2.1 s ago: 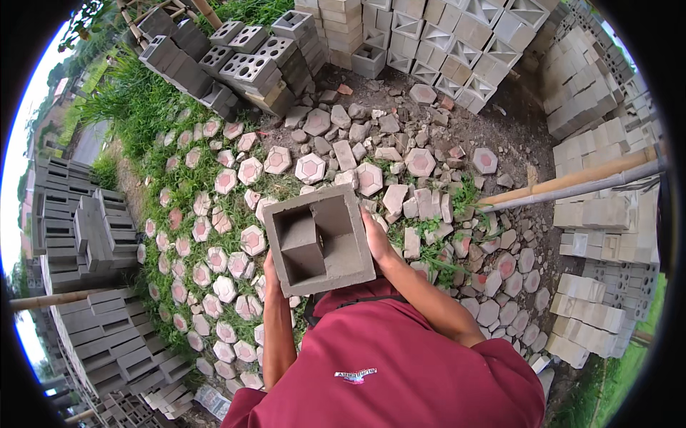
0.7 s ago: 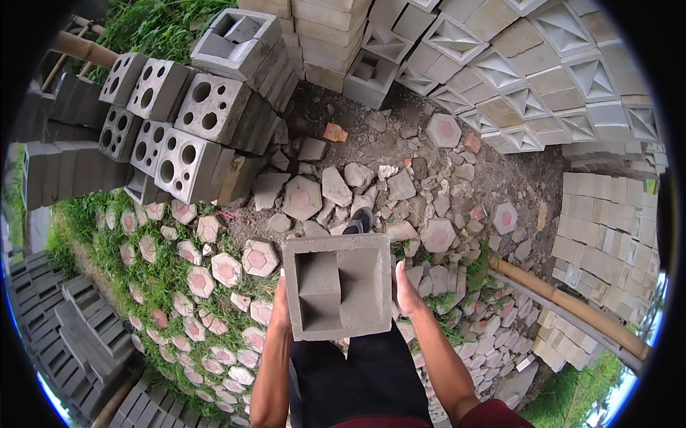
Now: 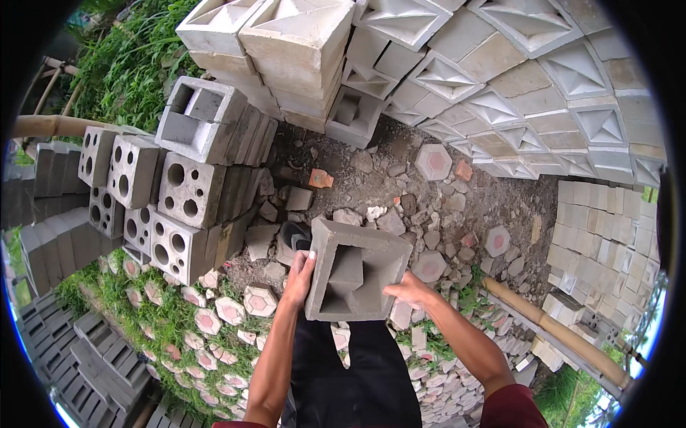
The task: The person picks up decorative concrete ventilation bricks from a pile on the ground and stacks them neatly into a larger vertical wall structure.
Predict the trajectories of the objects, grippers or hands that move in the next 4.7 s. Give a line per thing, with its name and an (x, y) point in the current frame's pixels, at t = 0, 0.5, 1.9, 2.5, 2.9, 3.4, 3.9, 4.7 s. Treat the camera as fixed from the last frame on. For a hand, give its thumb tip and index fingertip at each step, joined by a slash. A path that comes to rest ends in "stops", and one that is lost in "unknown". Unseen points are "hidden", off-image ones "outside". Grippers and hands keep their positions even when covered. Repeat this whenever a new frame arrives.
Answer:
gray ventilation brick with curved dividers: (356, 272) (358, 205) (358, 104) (356, 105) (356, 105) (356, 105) hidden hidden
left hand: (313, 254)/(318, 252) (298, 226)/(325, 226) (324, 123)/(333, 116) (337, 148)/(346, 151) (317, 228)/(320, 223) (322, 338)/(322, 330) (361, 396)/(359, 387) outside
right hand: (386, 291)/(380, 281) (379, 233)/(380, 228) (374, 118)/(376, 120) (377, 142)/(379, 142) (352, 200)/(355, 197) (311, 322)/(314, 314) (314, 395)/(313, 388) outside

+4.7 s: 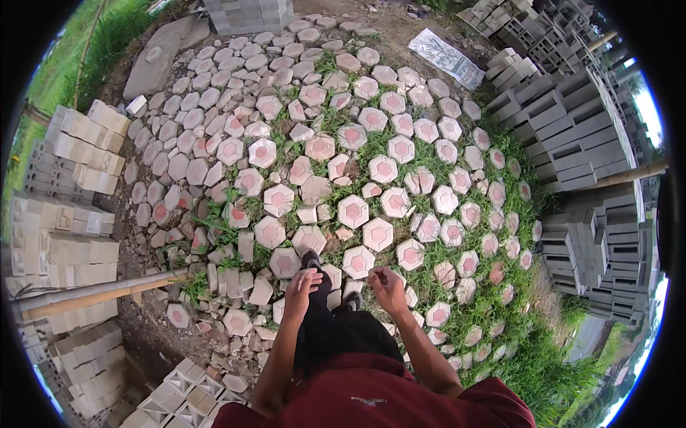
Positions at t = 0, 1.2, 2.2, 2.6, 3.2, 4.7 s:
left hand: (307, 273)/(314, 270) (226, 49)/(231, 52) (165, 26)/(170, 27) (163, 27)/(168, 28) (158, 17)/(162, 18) outside
right hand: (373, 275)/(372, 275) (279, 25)/(281, 29) (210, 4)/(212, 7) (200, 7)/(201, 9) outside/(184, 1) outside

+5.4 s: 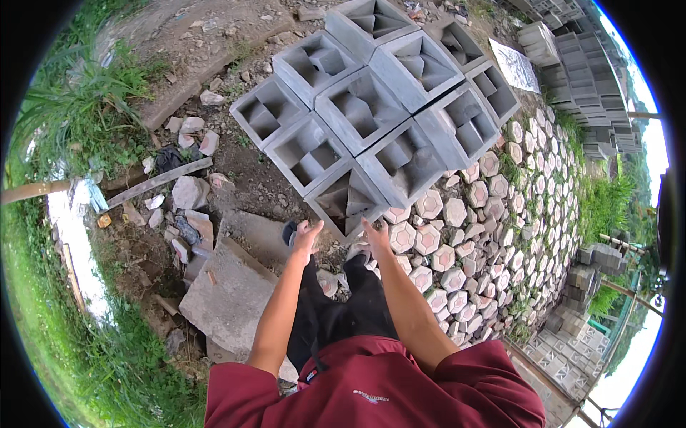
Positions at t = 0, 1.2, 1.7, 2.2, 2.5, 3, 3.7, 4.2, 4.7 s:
gray ventilation brick with triangular pattern: (346, 201) (411, 280) (469, 293) (513, 311) (530, 297) (556, 289) (578, 298) (589, 296) (595, 293)
left hand: (322, 222)/(309, 222) (384, 241)/(387, 244) (468, 255)/(465, 261) (527, 275)/(521, 283) (543, 261)/(536, 270) (569, 263)/(561, 270) (588, 277)/(580, 281) (597, 281)/(591, 285) (601, 278)/(595, 282)
right hand: (362, 221)/(379, 219) (434, 294)/(438, 278) (489, 318)/(476, 304) (515, 340)/(511, 326) (528, 325)/(526, 312) (549, 314)/(548, 303) (574, 318)/(574, 309) (582, 313)/(582, 306) (590, 310)/(588, 305)

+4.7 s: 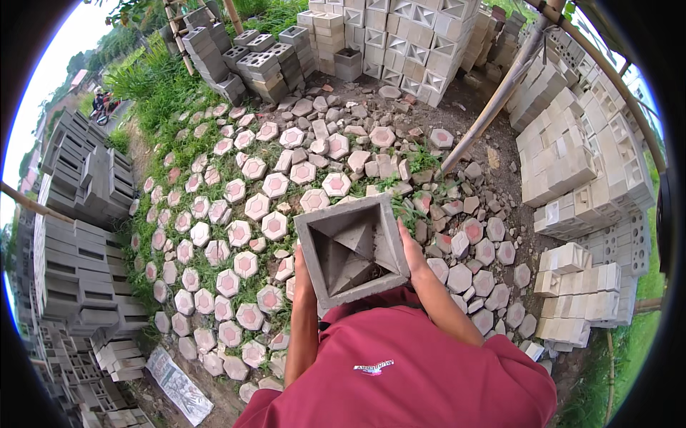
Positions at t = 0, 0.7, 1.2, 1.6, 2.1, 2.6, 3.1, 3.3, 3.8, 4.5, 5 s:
gray ventilation brick with triangular pattern: (352, 250) (303, 134) (291, 87) (297, 84) (318, 85) (344, 60) (345, 54) stops
left hand: (296, 243)/(316, 239) (264, 129)/(280, 128) (263, 79)/(276, 84) (279, 78)/(285, 87) (304, 79)/(307, 89) (317, 64)/(326, 70) (327, 58)/(333, 59) (331, 58)/(337, 59) stops
right hand: (400, 222)/(384, 221) (327, 121)/(327, 117) (307, 84)/(307, 84) (310, 84)/(311, 88) (329, 84)/(330, 88) (351, 60)/(352, 63) (355, 56)/(355, 59) (357, 56)/(358, 58) stops

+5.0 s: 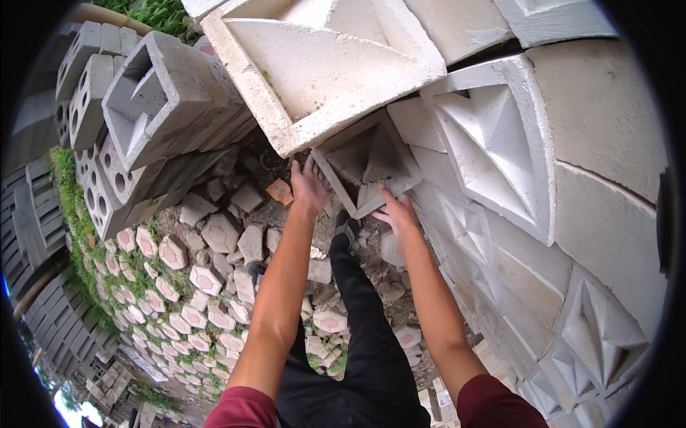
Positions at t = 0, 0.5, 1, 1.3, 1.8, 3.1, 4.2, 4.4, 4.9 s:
left hand: (297, 159)/(319, 153) (254, 264)/(269, 254) (189, 340)/(194, 329) (192, 374)/(194, 363) (199, 416)/(193, 406) outside outside outside outside
right hand: (384, 191)/(391, 188) (315, 263)/(319, 242) (185, 326)/(184, 311) (166, 361)/(165, 349) (154, 379)/(157, 373) outside outside outside outside

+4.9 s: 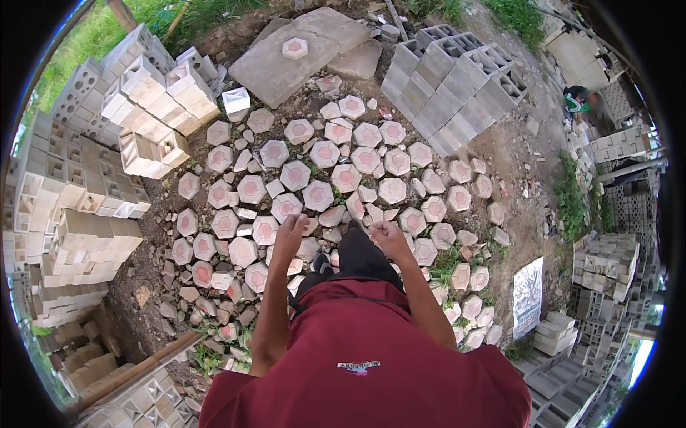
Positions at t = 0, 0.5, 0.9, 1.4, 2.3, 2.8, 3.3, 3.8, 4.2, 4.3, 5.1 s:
gray ventilation brick with curved dividers: (426, 39) (426, 39) (426, 39) (426, 39) (426, 39) (437, 43) (435, 45) (426, 22) (413, 2) outside (342, 1)
left hand: (303, 216)/(306, 220) (315, 119)/(315, 124) (350, 62)/(351, 68) (361, 8)/(361, 13) outside/(397, 4) (413, 10)/(411, 15) (413, 10)/(410, 14) (409, 8)/(406, 13) (410, 14)/(404, 19) (411, 10)/(405, 14) (368, 4)/(358, 7)
right hand: (371, 229)/(371, 231) (368, 115)/(370, 116) (381, 66)/(382, 70) (390, 25)/(390, 29) (420, 27)/(421, 30) (422, 36)/(427, 40) (423, 38)/(424, 41) (423, 18)/(425, 24) outside outside outside/(324, 2)

